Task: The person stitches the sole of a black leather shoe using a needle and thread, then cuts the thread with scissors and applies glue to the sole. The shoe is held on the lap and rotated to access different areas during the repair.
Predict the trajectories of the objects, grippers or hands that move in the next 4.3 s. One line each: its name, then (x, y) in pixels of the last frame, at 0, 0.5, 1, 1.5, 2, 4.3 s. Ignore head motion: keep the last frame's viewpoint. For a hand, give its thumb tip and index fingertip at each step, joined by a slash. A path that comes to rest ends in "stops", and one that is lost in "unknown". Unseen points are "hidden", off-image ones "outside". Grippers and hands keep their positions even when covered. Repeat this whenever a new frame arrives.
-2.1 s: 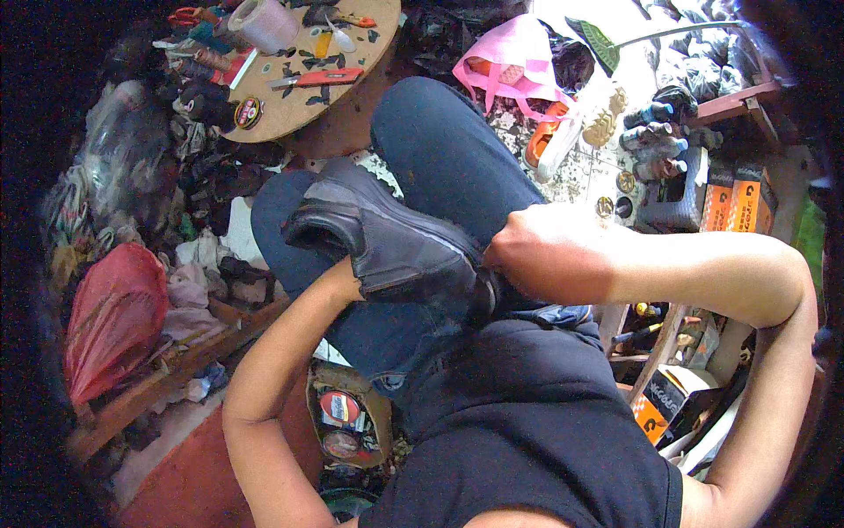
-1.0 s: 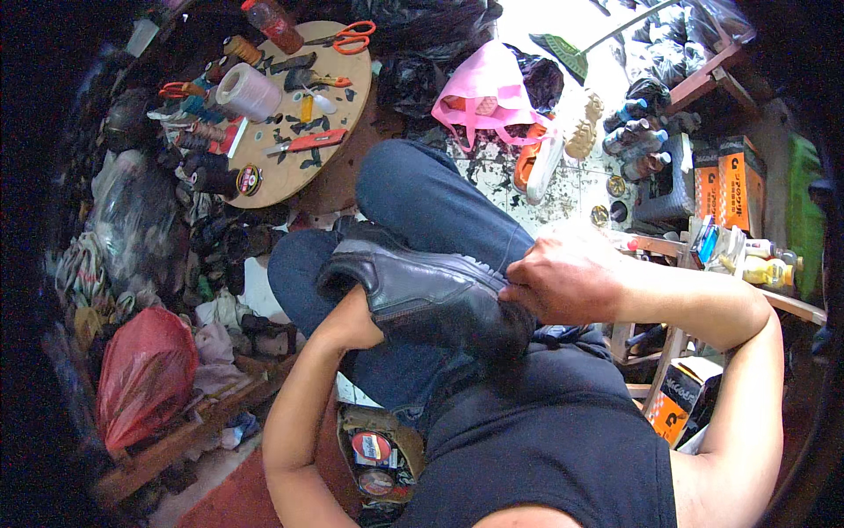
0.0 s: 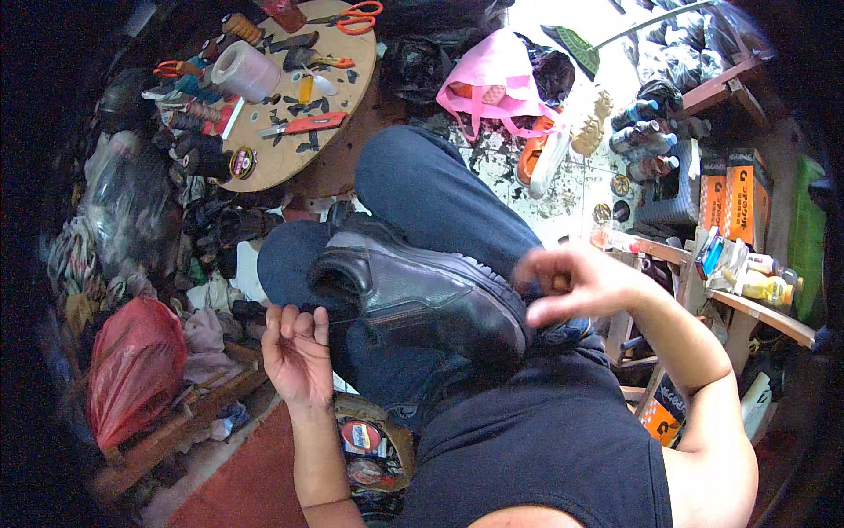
wooden-handled stitching awl: (524, 264) (517, 284) (523, 287) (534, 275) (572, 282) (511, 294)
black thread: (343, 321) (361, 331) (328, 346) (341, 345) hidden hidden
left hand: (268, 320)/(273, 325) (368, 335)/(336, 345) (313, 354)/(306, 364) (324, 345)/(320, 343) (357, 316)/(363, 301) (429, 327)/(457, 300)
right hand: (542, 314)/(531, 274) (492, 331)/(539, 300) (501, 316)/(520, 294) (498, 310)/(512, 299) (578, 284)/(563, 257) (527, 311)/(515, 307)

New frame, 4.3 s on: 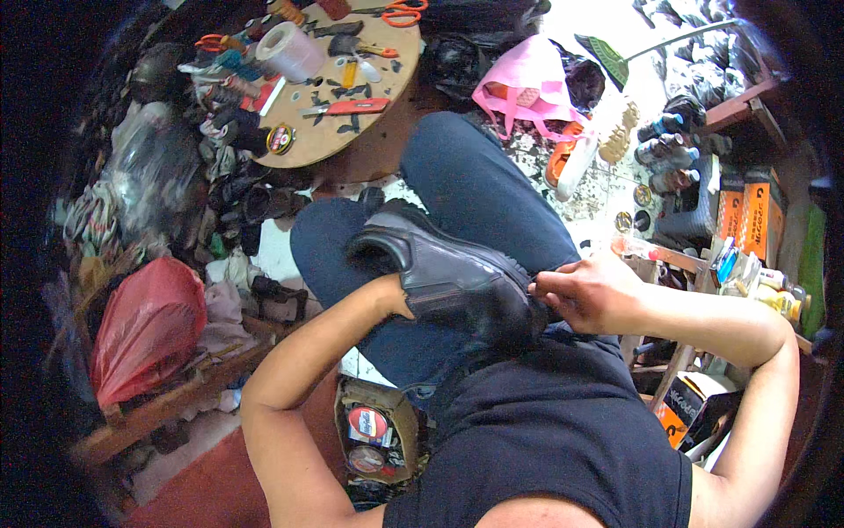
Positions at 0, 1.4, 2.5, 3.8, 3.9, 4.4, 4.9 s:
wooden-handled stitching awl: (538, 281) hidden (593, 276) hidden hidden (553, 290) (561, 267)
left hand: (455, 310)/(484, 287) (409, 299)/(403, 303) (394, 295)/(382, 299) (419, 321)/(451, 298) (422, 323)/(453, 299) (404, 299)/(432, 260) (396, 290)/(387, 295)
right hand: (553, 298)/(541, 294) (542, 299)/(586, 309) (572, 256)/(564, 269) (545, 299)/(543, 291) (543, 300)/(541, 292) (548, 304)/(591, 297) (581, 324)/(584, 264)

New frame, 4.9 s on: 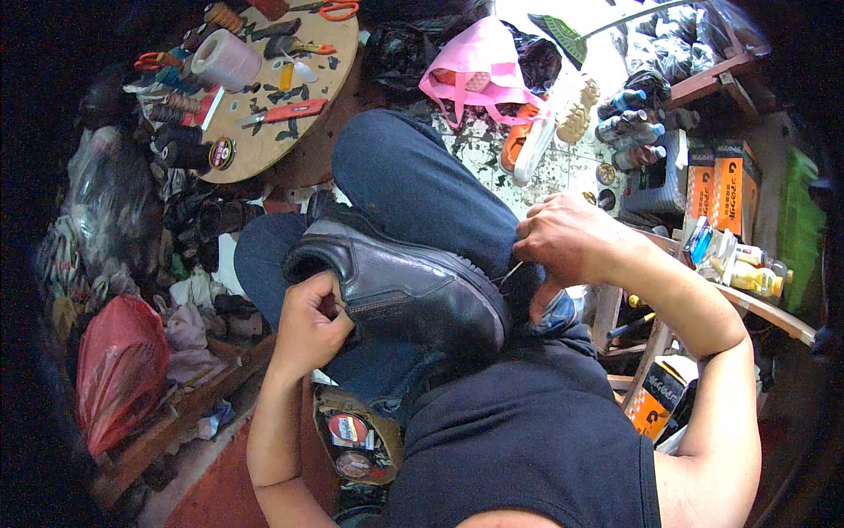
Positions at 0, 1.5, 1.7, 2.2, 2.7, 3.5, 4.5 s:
wooden-handled stitching awl: (520, 264) (561, 243) (523, 277) (562, 292) (520, 272) (522, 269) (509, 296)
left hand: (347, 304)/(338, 311) (313, 278)/(317, 286) (318, 279)/(320, 287) (346, 297)/(352, 289) (323, 310)/(297, 321) (210, 349)/(214, 371) (293, 356)/(291, 355)
right hand: (546, 323)/(545, 258) (565, 198)/(506, 217) (507, 303)/(509, 280) (547, 236)/(537, 276) (470, 325)/(523, 312) (470, 320)/(523, 307) (528, 311)/(490, 289)

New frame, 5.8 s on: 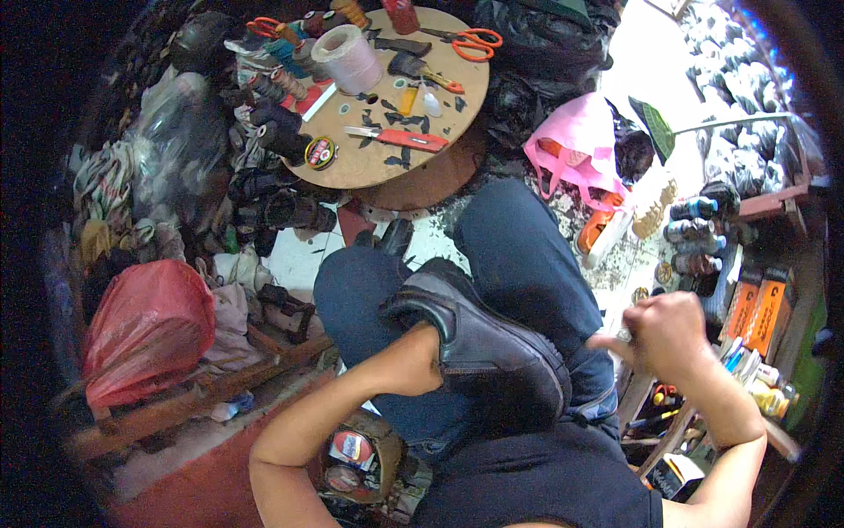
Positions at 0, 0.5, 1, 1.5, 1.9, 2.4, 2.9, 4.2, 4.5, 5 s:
black leather shoe: (485, 346) (478, 346) (473, 338) (450, 339) (449, 364) (386, 329) (403, 322) (408, 321) (396, 331) (434, 321)
wooden-handled stitching awl: (624, 335) (543, 151) (470, 53) (437, 66) (446, 73) stops
red utility knife: (402, 139) (402, 139) (402, 139) (402, 139) (390, 136) (579, 125) (507, 196) (518, 197) (522, 204) (541, 201)
black thread: hidden hidden hidden hidden hidden hidden hidden (375, 276) (400, 251) (405, 258)
left hand: (450, 367)/(475, 334) (447, 371)/(469, 324) (434, 371)/(439, 343) (418, 359)/(407, 348) (454, 393)/(435, 379) (391, 376)/(374, 360) (390, 402)/(365, 388) (300, 232)/(313, 196) (245, 236)/(248, 222) (452, 248)/(435, 244)
right hand: (605, 344)/(642, 338) (626, 235)/(634, 221) (466, 65)/(467, 58) (438, 78)/(438, 67) (408, 144)/(413, 136) (567, 153)/(554, 160) (474, 289)/(490, 226) (468, 317)/(496, 222) (474, 326)/(510, 240) (489, 318)/(524, 213)

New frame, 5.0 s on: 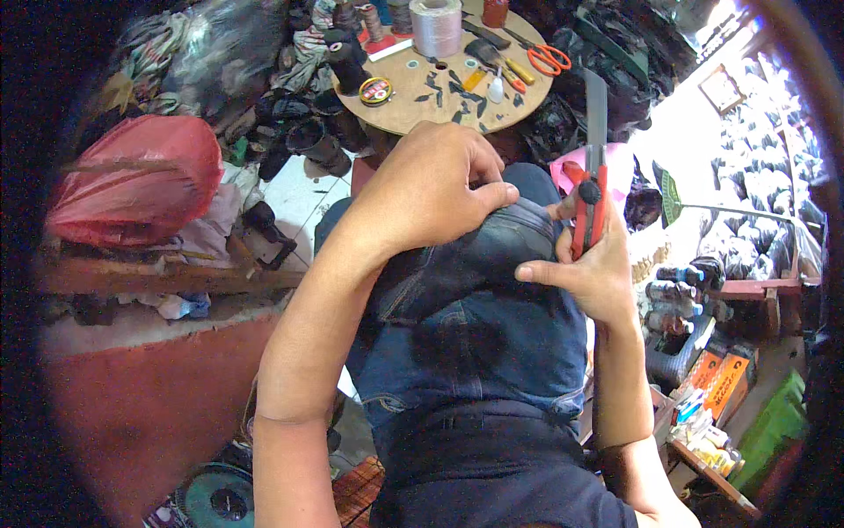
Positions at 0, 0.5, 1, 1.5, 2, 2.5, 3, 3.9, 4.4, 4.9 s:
red utility knife: (592, 178) (612, 231) (574, 254) (575, 253) (631, 202) (562, 180) (570, 179) (546, 118) (529, 109) (564, 98)
black thread: (451, 191) (475, 189) (480, 192) (486, 200) (478, 184) (475, 202) (477, 208) (471, 194) (453, 168) (495, 137)
left hand: (509, 188)/(489, 184) (491, 140)/(488, 151) (492, 151)/(488, 158) (498, 179)/(487, 178) (466, 126)/(456, 136) (457, 158)/(449, 165) (473, 188)/(467, 188) (459, 175)/(456, 178) (436, 149)/(433, 159) (482, 170)/(482, 149)
right hand: (516, 267)/(567, 190) (602, 252)/(620, 203) (583, 284)/(592, 231) (590, 281)/(596, 231) (617, 231)/(630, 204) (535, 221)/(552, 193) (537, 216)/(552, 199) (498, 195)/(519, 163) (484, 165)/(494, 132) (522, 84)/(509, 64)

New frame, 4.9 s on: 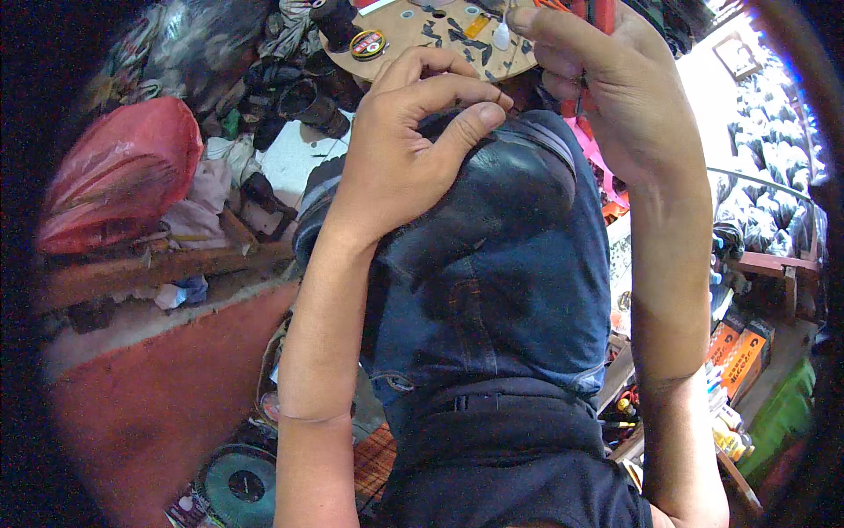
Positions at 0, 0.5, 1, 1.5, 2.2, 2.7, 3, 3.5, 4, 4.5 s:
black leather shoe: (468, 198) (466, 188) (470, 197) (465, 200) (468, 200) (452, 192) (452, 192) (452, 192) (459, 201) (498, 147)
red utility knife: (600, 20) (640, 55) (588, 156) (580, 145) (562, 144) (589, 74) (462, 43) (452, 32) stops
black thread: (508, 73) (482, 73) (475, 125) (472, 128) (467, 125) hidden hidden hidden hidden hidden
left hand: (493, 114)/(492, 91) (470, 89)/(466, 95) (470, 103)/(460, 107) (469, 117)/(459, 122) (447, 116)/(442, 123) (389, 105)/(362, 120) (369, 109)/(372, 135) (374, 116)/(379, 144) (271, 221)/(259, 162) (271, 305)/(283, 310)
right hand: (541, 3)/outside (615, 55)/(613, 36) (613, 180)/(594, 129) (600, 166)/(574, 120) (588, 167)/(560, 122) (593, 90)/(583, 62) (470, 59)/(470, 46) (473, 70)/(469, 44) (539, 242)/(580, 148) (616, 208)/(653, 116)

